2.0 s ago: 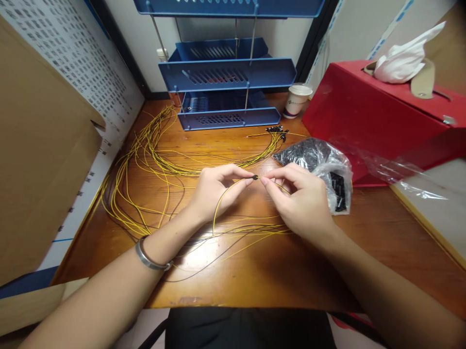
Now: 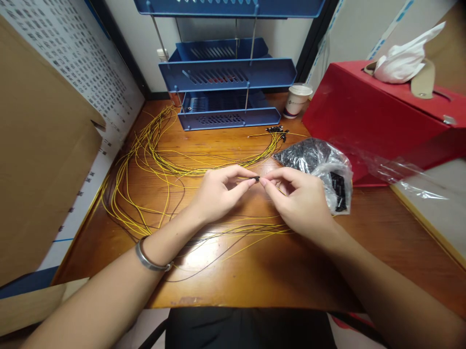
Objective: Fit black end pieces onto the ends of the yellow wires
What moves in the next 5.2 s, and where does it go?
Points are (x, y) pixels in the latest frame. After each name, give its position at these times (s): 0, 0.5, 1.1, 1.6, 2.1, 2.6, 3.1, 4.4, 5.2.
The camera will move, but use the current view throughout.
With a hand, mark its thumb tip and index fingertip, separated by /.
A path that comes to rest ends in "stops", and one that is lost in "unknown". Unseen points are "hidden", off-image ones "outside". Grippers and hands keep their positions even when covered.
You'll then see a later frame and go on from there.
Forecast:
left hand: (256, 182)/(258, 180) (251, 175)/(252, 172) (256, 179)/(259, 175) (260, 174)/(252, 169) (258, 173)/(251, 172) (259, 171)/(251, 172) (256, 170)/(248, 172) (252, 184)/(255, 183) (253, 183)/(256, 182)

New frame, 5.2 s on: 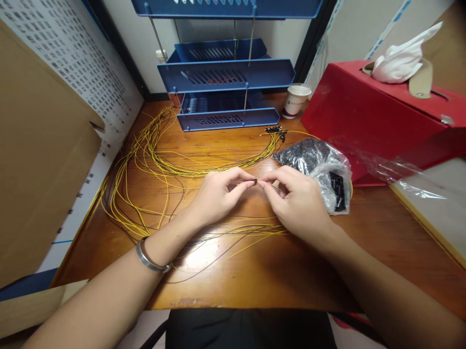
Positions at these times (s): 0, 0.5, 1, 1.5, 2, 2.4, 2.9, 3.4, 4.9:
small black end piece: (255, 181) (253, 178) (255, 181) (253, 177) (253, 178) (253, 177) (245, 169) (236, 166) (250, 178)
single yellow wire: (261, 182) (260, 180) (261, 182) (260, 179) (260, 180) (260, 181) (259, 172) (272, 160) (258, 182)
left hand: (252, 183)/(255, 183) (251, 181)/(253, 179) (252, 182)/(255, 181) (250, 180)/(254, 178) (249, 180)/(254, 178) (248, 180)/(254, 177) (244, 170)/(244, 171) (238, 165)/(234, 169) (250, 178)/(248, 179)
right hand: (263, 183)/(260, 186) (263, 183)/(262, 184) (264, 182)/(261, 186) (265, 181)/(262, 185) (264, 183)/(261, 185) (264, 183)/(260, 186) (263, 184)/(263, 175) (295, 181)/(297, 187) (264, 177)/(266, 166)

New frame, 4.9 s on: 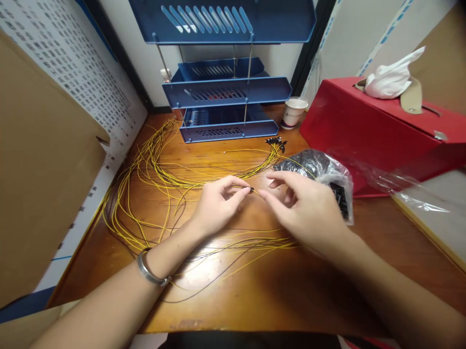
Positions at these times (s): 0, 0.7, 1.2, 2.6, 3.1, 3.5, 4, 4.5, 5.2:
right hand: (265, 188)/(267, 178) (264, 199)/(259, 201) (267, 199)/(263, 202) stops

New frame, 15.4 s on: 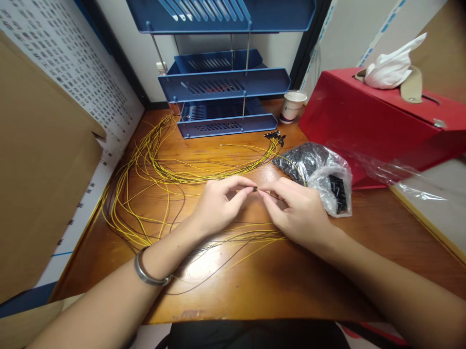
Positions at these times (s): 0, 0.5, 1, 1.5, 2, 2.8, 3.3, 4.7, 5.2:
left hand: (251, 190)/(256, 189) (252, 189)/(256, 188) (252, 189)/(257, 188) (252, 189)/(256, 189) (252, 188)/(256, 188) (250, 186)/(253, 185) (253, 188)/(255, 186) (249, 183)/(247, 184) (250, 186)/(252, 186)

